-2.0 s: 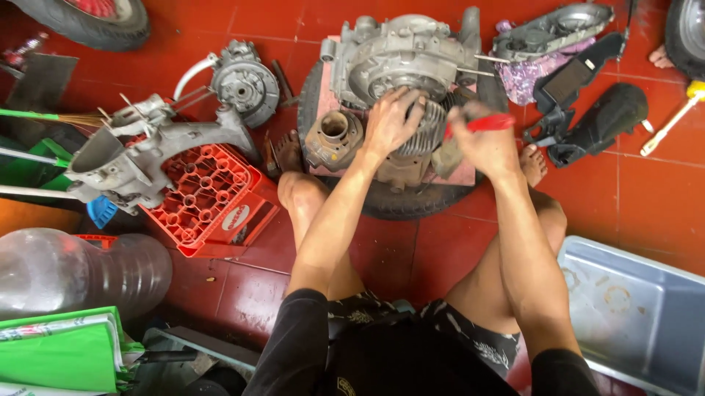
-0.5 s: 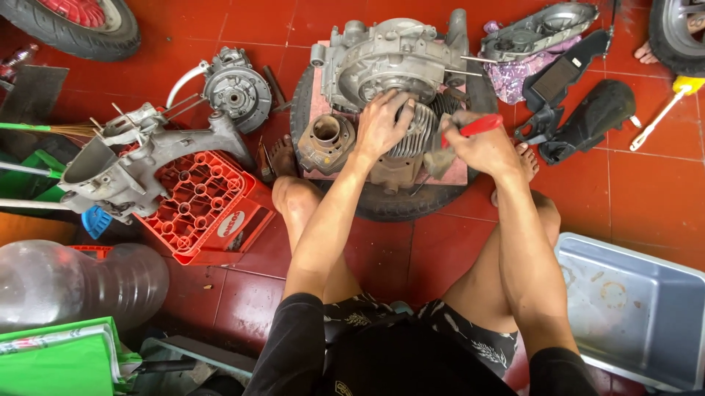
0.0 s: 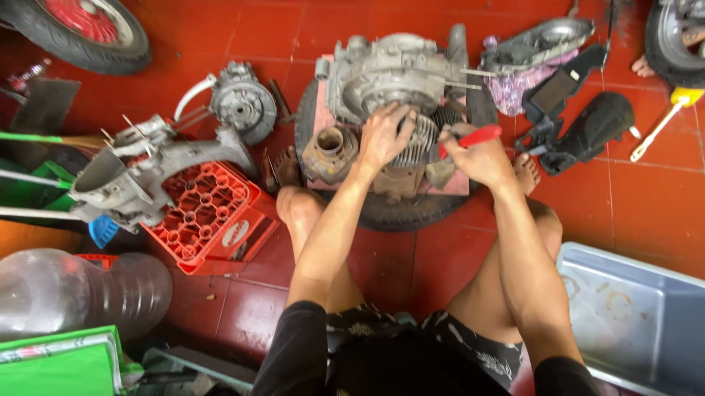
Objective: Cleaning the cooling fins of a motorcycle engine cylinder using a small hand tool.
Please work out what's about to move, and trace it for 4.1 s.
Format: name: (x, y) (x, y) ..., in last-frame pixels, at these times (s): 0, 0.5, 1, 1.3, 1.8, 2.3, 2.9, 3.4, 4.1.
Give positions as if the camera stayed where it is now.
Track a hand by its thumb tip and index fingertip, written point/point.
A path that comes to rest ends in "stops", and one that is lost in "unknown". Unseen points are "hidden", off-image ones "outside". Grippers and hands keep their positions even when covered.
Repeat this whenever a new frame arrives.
red-handled brush: (465, 141) (470, 136) (471, 132) (464, 136) (462, 143) (468, 137) (465, 145) (457, 159) (458, 155)
silver finned cylinder head: (413, 143) (412, 144) (412, 141) (412, 144) (412, 143) (411, 145) (406, 142) (400, 140) (399, 161)
left hand: (414, 117)/(409, 116) (413, 113)/(412, 113) (413, 115)/(410, 112) (413, 117)/(409, 116) (412, 116)/(409, 113) (415, 117)/(414, 109) (412, 142)/(400, 119) (414, 129)/(397, 117) (414, 141)/(402, 132)
right hand: (445, 140)/(450, 149) (451, 129)/(453, 138) (454, 121)/(456, 129) (447, 127)/(450, 134) (441, 147)/(445, 150) (451, 128)/(453, 135) (446, 144)/(448, 143) (437, 154)/(440, 143) (435, 152)/(440, 144)

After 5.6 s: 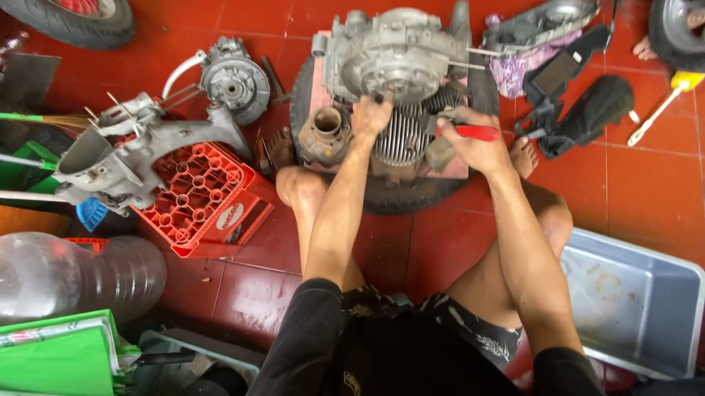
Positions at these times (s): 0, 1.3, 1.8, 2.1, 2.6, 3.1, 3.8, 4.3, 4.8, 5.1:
red-handled brush: (460, 130) (440, 133) (427, 138) (428, 143) (434, 138) (431, 140) (440, 132) (435, 136) (443, 132) (443, 134)
right hand: (439, 124)/(442, 120) (420, 129)/(424, 126) (410, 135)/(414, 136) (413, 129)/(415, 126) (419, 127)/(422, 122) (418, 138)/(419, 140) (421, 124)/(426, 124) (417, 132)/(421, 127) (422, 125)/(425, 119) (422, 133)/(427, 133)

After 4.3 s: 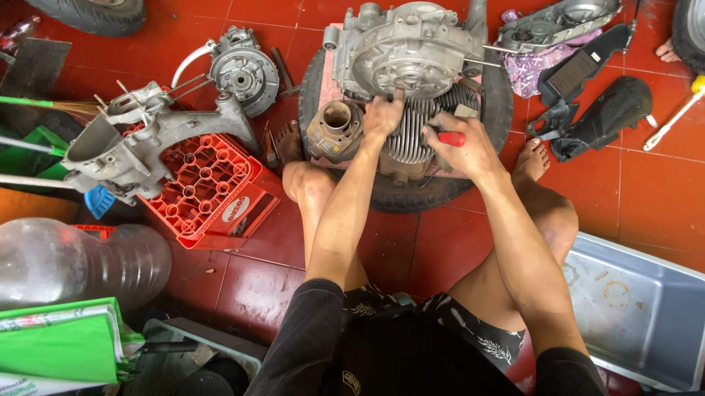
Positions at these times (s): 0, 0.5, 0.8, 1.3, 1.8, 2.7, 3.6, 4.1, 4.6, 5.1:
red-handled brush: (445, 137) (454, 134) (454, 136) (445, 152) (442, 157) (424, 193) (413, 209) (409, 206) stops
right hand: (427, 133)/(432, 128) (433, 126)/(436, 120) (432, 134)/(437, 134) (428, 158)/(421, 156) (423, 156)/(427, 156) (413, 176)/(419, 174) (411, 200)/(413, 192) (405, 208)/(408, 199) (406, 194)/(408, 184) (402, 179)/(405, 176)

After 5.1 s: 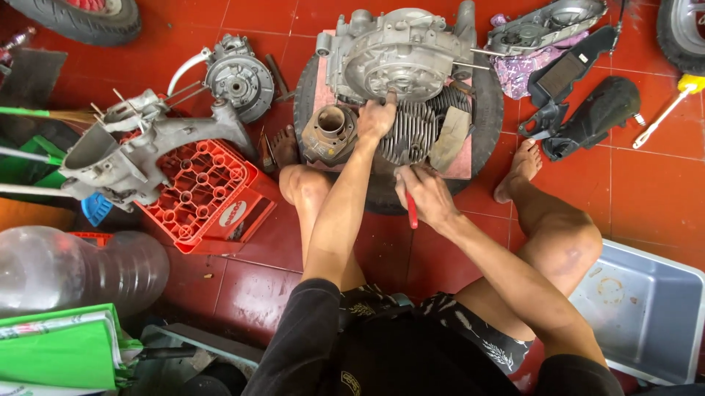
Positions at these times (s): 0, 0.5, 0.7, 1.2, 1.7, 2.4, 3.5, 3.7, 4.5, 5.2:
red-handled brush: (410, 201) (406, 208) (405, 207) (409, 203) (415, 203) (415, 205) (442, 177) (451, 164) (442, 179) (438, 135)
left hand: (390, 93)/(382, 105) (390, 92)/(382, 105) (391, 90)/(383, 102) (389, 88)/(382, 101) (392, 90)/(382, 104) (390, 89)/(381, 103) (406, 87)/(398, 96) (410, 94)/(400, 99) stops
right hand: (400, 179)/(402, 176) (395, 194)/(400, 189) (400, 205)/(402, 197) (406, 200)/(406, 185) (411, 194)/(413, 184) (411, 210)/(410, 198) (427, 166)/(428, 171) (430, 155)/(431, 148) (434, 151)/(428, 175) (419, 138)/(435, 135)

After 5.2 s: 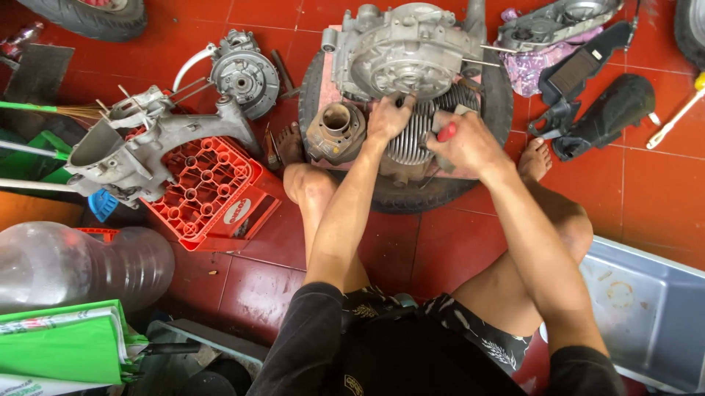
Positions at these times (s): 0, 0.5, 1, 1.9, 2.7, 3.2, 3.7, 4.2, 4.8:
red-handled brush: (443, 134) (464, 100) (439, 117) (451, 130) (457, 143) (439, 141) (454, 134) (442, 130) (439, 123)
right hand: (423, 137)/(439, 134) (441, 109)/(449, 108) (417, 134)/(438, 129) (432, 127)/(442, 118) (435, 125)/(439, 121) (420, 137)/(426, 129) (431, 133)/(442, 141) (423, 123)/(429, 113) (425, 106)/(442, 107)

